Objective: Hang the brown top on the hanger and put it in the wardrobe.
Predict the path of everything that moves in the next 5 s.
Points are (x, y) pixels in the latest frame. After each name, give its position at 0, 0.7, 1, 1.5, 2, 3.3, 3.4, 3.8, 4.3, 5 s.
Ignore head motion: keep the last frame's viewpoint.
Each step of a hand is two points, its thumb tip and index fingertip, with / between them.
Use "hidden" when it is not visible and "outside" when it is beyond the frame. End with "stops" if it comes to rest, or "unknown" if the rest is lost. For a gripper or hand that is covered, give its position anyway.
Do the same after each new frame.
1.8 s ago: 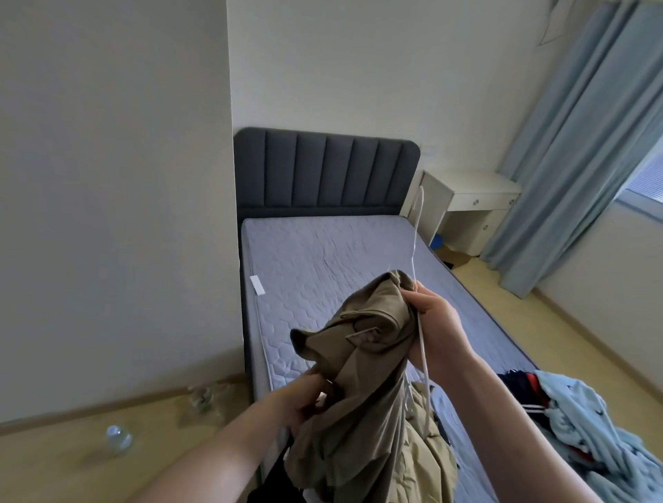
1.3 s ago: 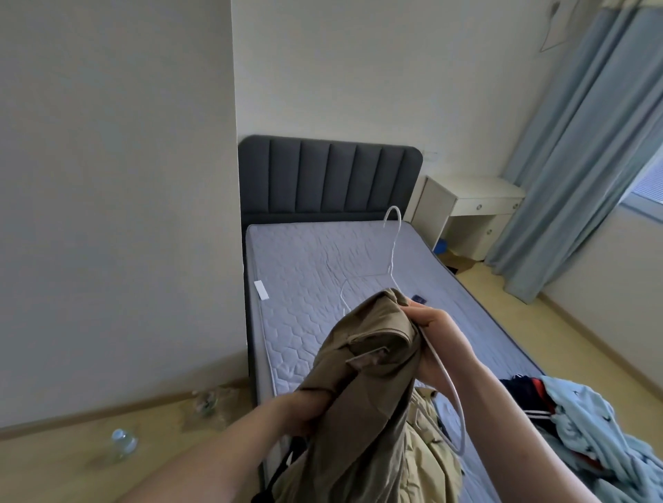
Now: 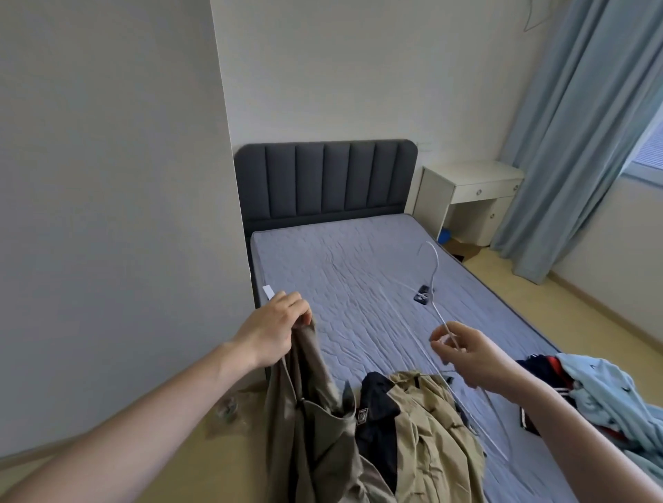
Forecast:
brown top: (311, 420) (271, 421) (289, 409) (313, 392) (303, 380) (297, 378) (304, 377) (311, 371) (327, 366) (307, 361)
white wire hanger: (437, 327) (366, 357) (350, 355) (359, 349) (360, 349) (318, 284) (320, 288) (324, 300) (327, 258) (280, 254)
left hand: (280, 325)/(303, 324) (260, 322)/(291, 310) (296, 298)/(317, 274) (345, 342)/(361, 290) (323, 288)/(324, 286) (262, 250)/(251, 258) (265, 256)/(246, 267) (274, 278)/(263, 286) (273, 270)/(267, 287) (259, 265)/(254, 290)
right hand: (431, 341)/(432, 345) (398, 354)/(383, 360) (374, 357)/(364, 366) (378, 358)/(366, 374) (379, 357)/(365, 370) (415, 358)/(415, 382) (424, 344)/(419, 365) (413, 273)/(402, 289) (347, 344)/(339, 340) (374, 286)/(382, 305)

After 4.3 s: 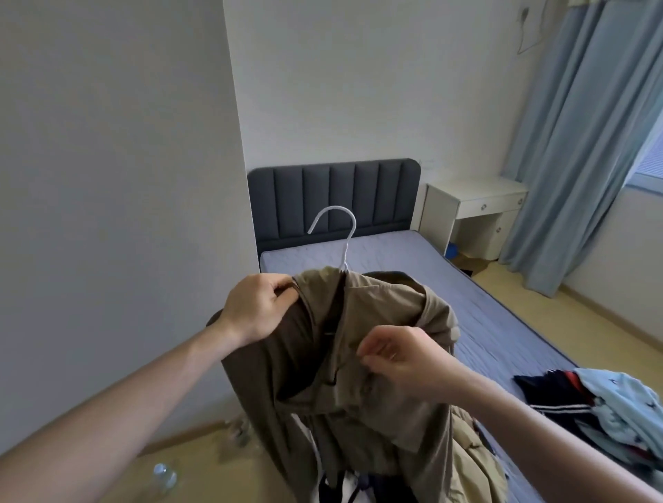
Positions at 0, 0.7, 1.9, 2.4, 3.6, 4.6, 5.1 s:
brown top: (347, 379) (327, 374) (121, 453) outside hidden hidden hidden
white wire hanger: (343, 275) (299, 272) (13, 350) outside hidden hidden hidden
left hand: (293, 287)/(287, 304) (281, 282)/(276, 306) outside outside unknown
right hand: (365, 356)/(357, 353) (388, 300)/(397, 319) (174, 360)/(217, 362) outside unknown

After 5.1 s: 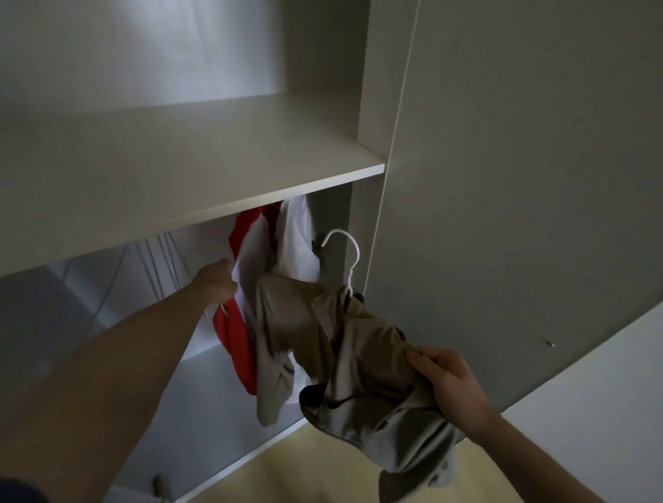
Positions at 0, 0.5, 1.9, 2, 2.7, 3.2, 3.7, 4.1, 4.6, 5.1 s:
brown top: (352, 373) (375, 365) (303, 395) (275, 417) (168, 455) (204, 452) (163, 473) (165, 423) (208, 337) (241, 316)
white wire hanger: (349, 292) (372, 285) (312, 295) (299, 299) (236, 301) (282, 303) (224, 305) (209, 262) hidden hidden
red and white jacket: (243, 296) (257, 292) (253, 250) stops
left hand: (235, 284)/(229, 270) (268, 285)/(263, 275) (196, 320)/(198, 299) (182, 329)/(185, 305) (117, 339)/(125, 311) (135, 319)/(149, 295) (107, 287)/(128, 268) (52, 224)/(51, 205) (64, 220)/(54, 204) (61, 218)/(53, 203)
right hand: (407, 349)/(401, 371) (432, 341)/(427, 363) (354, 373)/(339, 392) (337, 381)/(320, 397) (245, 379)/(238, 381) (288, 375)/(274, 388) (227, 389)/(219, 391) (211, 317)/(206, 320) (237, 252)/(243, 260) (257, 240)/(256, 250)

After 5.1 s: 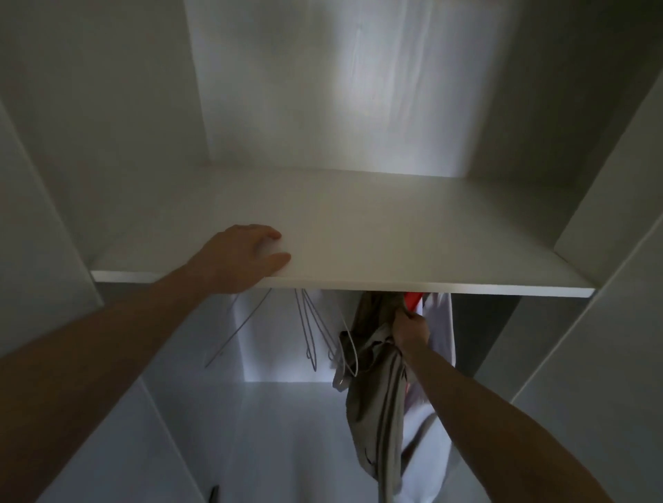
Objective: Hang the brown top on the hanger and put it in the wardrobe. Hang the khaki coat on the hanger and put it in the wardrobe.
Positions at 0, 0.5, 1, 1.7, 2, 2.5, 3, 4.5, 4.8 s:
brown top: (373, 389) (378, 373) (348, 378) (348, 378) (348, 378) (348, 378) (348, 378) hidden hidden
white wire hanger: (348, 342) (348, 342) (348, 342) (348, 342) (316, 320) (352, 327) (370, 368) hidden hidden
right hand: (403, 313)/(396, 321) (399, 339)/(402, 348) (355, 337)/(357, 338) (310, 323)/(310, 342) (310, 327)/(306, 334) (341, 331)/(336, 337) (374, 380)/(370, 395) unknown

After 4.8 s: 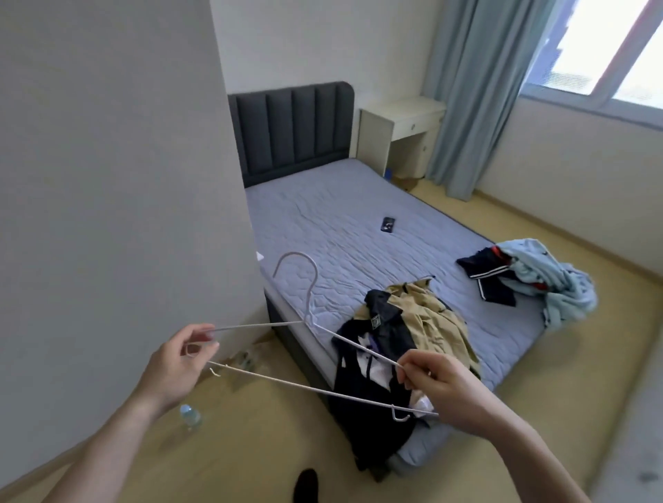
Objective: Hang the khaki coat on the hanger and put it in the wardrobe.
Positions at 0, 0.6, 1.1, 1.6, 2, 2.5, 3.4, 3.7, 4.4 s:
white wire hanger: (309, 347) (423, 299) (457, 271) (461, 272) (449, 298) (465, 272) (423, 235) (414, 169) (419, 191)
khaki and black coat: (425, 327) (425, 327) (425, 327) (425, 327) (422, 329) (437, 292) (434, 310) (435, 274) (424, 284)
left hand: (217, 345)/(218, 333) (351, 291)/(352, 297) (381, 294)/(379, 293) (413, 340)/(413, 340) (422, 361)/(417, 360) (430, 300)/(431, 292) (402, 322)/(399, 311) (365, 270)/(362, 278) (362, 241)/(370, 247)
right hand: (406, 363)/(404, 383) (465, 327)/(462, 328) (484, 280)/(493, 290) (487, 288)/(501, 295) (472, 313)/(484, 317) (470, 292)/(487, 296) (444, 265)/(445, 255) (452, 211)/(457, 193) (472, 219)/(472, 205)

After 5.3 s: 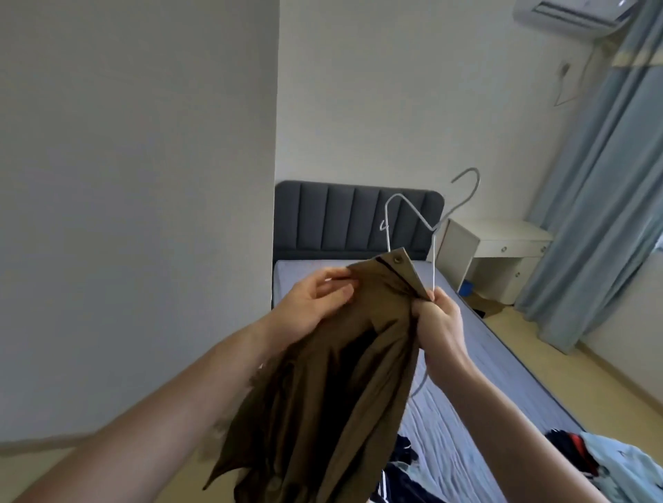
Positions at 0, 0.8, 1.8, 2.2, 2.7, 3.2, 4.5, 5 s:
white wire hanger: (423, 247) (450, 289) (354, 308) (339, 350) (318, 357) (338, 335) (358, 356) (391, 333)
khaki and black coat: (337, 384) (343, 403) (235, 419) (197, 429) (201, 404) (222, 383) (293, 372) (304, 330)
left hand: (352, 292)/(355, 279) (240, 321)/(238, 344) (262, 266)/(231, 279) (226, 284)/(208, 298) (245, 254)/(237, 265) (240, 219)/(223, 231) (312, 292)/(294, 312) (324, 308)/(301, 314)
right hand: (416, 311)/(417, 307) (466, 347)/(456, 341) (373, 329)/(387, 354) (393, 342)/(383, 363) (369, 352)/(370, 379) (390, 334)/(389, 359) (364, 321)/(349, 327) (405, 297)/(388, 316)

